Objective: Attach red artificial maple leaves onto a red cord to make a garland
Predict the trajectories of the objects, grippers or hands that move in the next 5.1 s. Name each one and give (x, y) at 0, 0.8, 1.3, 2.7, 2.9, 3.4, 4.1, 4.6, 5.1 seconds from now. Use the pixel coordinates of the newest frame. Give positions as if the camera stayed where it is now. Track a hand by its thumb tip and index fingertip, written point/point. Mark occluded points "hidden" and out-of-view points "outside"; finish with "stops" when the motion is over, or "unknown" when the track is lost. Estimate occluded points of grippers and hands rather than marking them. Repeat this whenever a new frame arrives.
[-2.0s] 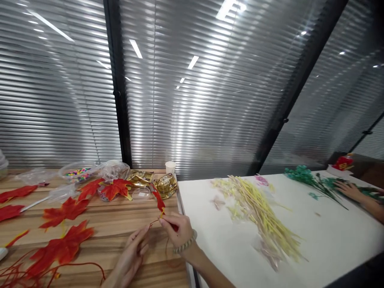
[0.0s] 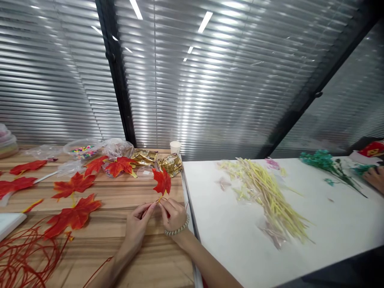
long red cord: (29, 256) (15, 261) outside outside outside outside outside outside outside
red maple leaf pair: (162, 197) (161, 201) (167, 212) outside stops
red maple leaf pair: (74, 201) (74, 201) (74, 201) (74, 201) (74, 201) (75, 197) (72, 185) (154, 246) (160, 254)
left hand: (156, 207)/(156, 205) (157, 207)/(159, 208) (158, 209)/(161, 210) outside/(195, 274) outside/(187, 278) (86, 208)/(86, 208) (73, 196)/(70, 183) (158, 260)/(157, 237) (162, 269)/(163, 245)
right hand: (163, 205)/(157, 204) (161, 212)/(155, 206) (161, 208)/(159, 207) (198, 269)/(185, 269) (183, 261)/(179, 255) (167, 267)/(166, 260) (162, 260)/(161, 256) (177, 258)/(175, 255) (169, 264)/(165, 260)

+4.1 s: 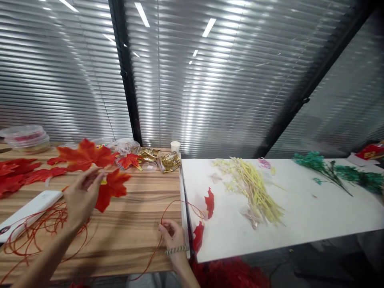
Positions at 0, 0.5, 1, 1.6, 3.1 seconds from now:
long red cord: (45, 230) (62, 225) stops
red maple leaf pair: (99, 170) (155, 218) (159, 222) (159, 222) (195, 208)
left hand: (103, 175)/(100, 167) (157, 222)/(157, 210) (160, 227)/(162, 214) (157, 227)/(162, 218) (165, 243)/(180, 250)
right hand: (160, 225)/(160, 224) (171, 222)/(170, 222) (164, 224)/(162, 222) (163, 226)/(160, 223) (199, 201)/(201, 197)

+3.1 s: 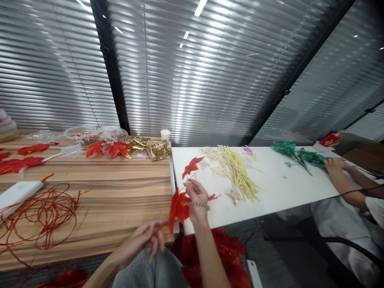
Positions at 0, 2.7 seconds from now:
red maple leaf pair: (183, 190) (191, 201)
left hand: (156, 221)/(169, 226) (148, 197)/(153, 198)
right hand: (187, 183)/(189, 180) (194, 230)/(189, 221)

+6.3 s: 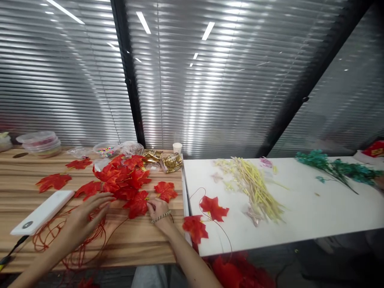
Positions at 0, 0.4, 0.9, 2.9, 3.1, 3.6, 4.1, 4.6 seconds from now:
red maple leaf pair: (151, 198) (153, 197) (161, 198) stops
left hand: (109, 208)/(114, 200) (153, 204)/(156, 202) unknown
right hand: (149, 204)/(145, 205) (159, 221)/(157, 219) (163, 207)/(162, 206) (164, 203)/(162, 207) stops

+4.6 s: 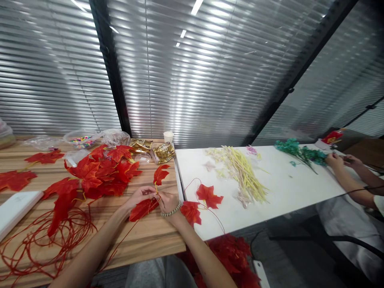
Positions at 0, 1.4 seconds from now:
left hand: (157, 198)/(157, 193) (154, 189)/(158, 187)

